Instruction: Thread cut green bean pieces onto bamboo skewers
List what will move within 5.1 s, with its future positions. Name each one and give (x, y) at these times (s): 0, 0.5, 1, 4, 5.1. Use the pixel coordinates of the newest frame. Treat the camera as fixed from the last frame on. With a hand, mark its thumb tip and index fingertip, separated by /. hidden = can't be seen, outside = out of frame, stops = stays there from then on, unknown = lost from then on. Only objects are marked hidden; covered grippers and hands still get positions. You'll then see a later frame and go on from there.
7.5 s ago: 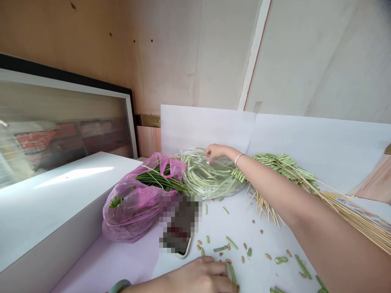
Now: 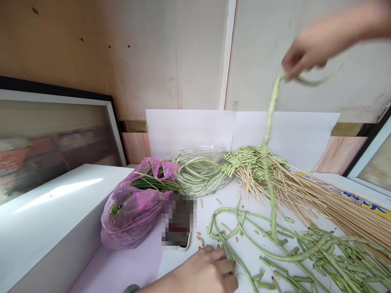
long curved green bean: (267, 146) (224, 175) stops
green bean length: hidden hidden hidden (361, 271) (356, 231)
left hand: outside/(224, 284) (231, 289)/(226, 279) (229, 289)/(225, 280) (287, 248)/(294, 244) (346, 236)/(344, 237)
right hand: (278, 77)/(274, 99) (225, 139)/(225, 137) (200, 161)/(200, 161) outside (370, 234)/(357, 234)

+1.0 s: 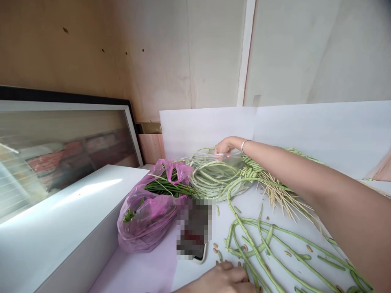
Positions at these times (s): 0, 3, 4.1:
left hand: outside (342, 290)/(352, 286) outside
right hand: (216, 164)/(216, 164) outside outside

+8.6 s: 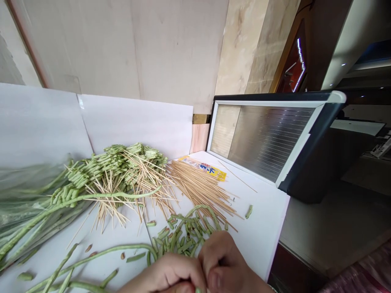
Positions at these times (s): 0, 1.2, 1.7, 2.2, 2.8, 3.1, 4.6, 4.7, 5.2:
green bean length: (199, 288) (193, 240) (189, 249) (202, 249) (196, 257) (200, 251) (201, 245) (201, 246) (187, 265)
handful of short green bean pieces: hidden hidden hidden (185, 236) (180, 241) (184, 241) (177, 262) (177, 264) (176, 269)
left hand: (199, 282)/outside (195, 244)/(191, 254) (194, 251)/(181, 275) (184, 233)/(182, 259) (195, 242)/(193, 254) (192, 241)/(190, 263) (189, 227)/(190, 246) (190, 229)/(192, 249) (193, 290)/outside
right hand: (212, 278)/(214, 292) (197, 245)/(190, 227) (181, 268)/(203, 271) (204, 256)/(202, 274) (191, 275)/(180, 256) (190, 269)/(190, 250) (190, 252)/(187, 255) (190, 254)/(187, 257) unknown

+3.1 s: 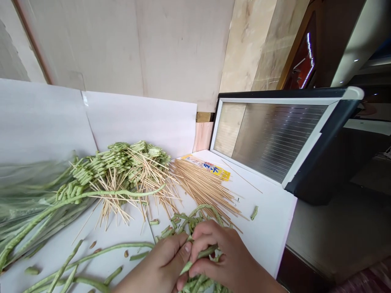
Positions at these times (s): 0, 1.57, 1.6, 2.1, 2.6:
green bean length: (205, 253) (206, 247) (206, 248) (192, 267) (210, 251)
handful of short green bean pieces: (188, 243) (181, 263) (181, 266) (180, 271) (179, 257)
left hand: (197, 243)/(195, 265) (194, 227)/(194, 247) (195, 229)/(196, 250) outside (197, 261)/(187, 276)
right hand: (195, 271)/(195, 251) (194, 254)/(191, 257) (194, 255)/(191, 258) unknown

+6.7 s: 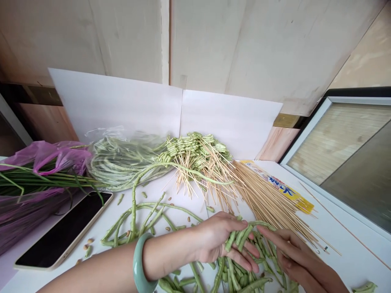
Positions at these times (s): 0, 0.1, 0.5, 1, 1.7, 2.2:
handful of short green bean pieces: (238, 238) (238, 241) (236, 252) (245, 237) (247, 244) (247, 246)
left hand: (248, 223)/(255, 240) (251, 228)/(256, 244) (256, 247)/(259, 248) (273, 259)/(256, 252) (280, 268)/(255, 266) (263, 272)/(248, 264)

